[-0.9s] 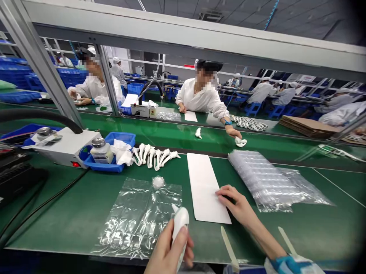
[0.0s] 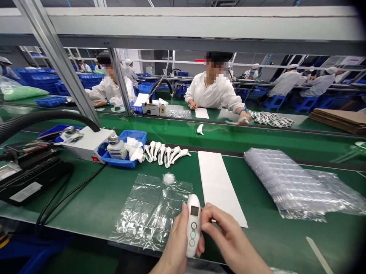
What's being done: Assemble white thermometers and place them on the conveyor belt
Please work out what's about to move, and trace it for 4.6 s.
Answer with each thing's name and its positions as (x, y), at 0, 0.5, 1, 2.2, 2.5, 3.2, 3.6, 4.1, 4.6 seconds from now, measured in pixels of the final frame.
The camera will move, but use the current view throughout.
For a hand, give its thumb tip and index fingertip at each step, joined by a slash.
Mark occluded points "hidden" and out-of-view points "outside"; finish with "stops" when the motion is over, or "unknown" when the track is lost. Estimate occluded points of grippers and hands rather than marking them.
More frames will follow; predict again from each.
white thermometer: (193, 225) (165, 230) (166, 228) (163, 235) (161, 239) (150, 196) (199, 136) (196, 128) (196, 128)
left hand: (183, 200)/(203, 224) (171, 209)/(190, 230) (172, 208)/(190, 231) (175, 215)/(185, 218) (179, 219)/(186, 219) (160, 203)/(163, 193) (121, 190)/(124, 185) (115, 193)/(119, 190) (114, 193)/(118, 191)
right hand: (206, 215)/(209, 230) (185, 210)/(186, 224) (185, 208)/(185, 221) (185, 210)/(180, 205) (181, 208)/(176, 213) (174, 189)/(175, 196) (206, 138)/(206, 138) (178, 150)/(180, 148) (195, 151)/(196, 148)

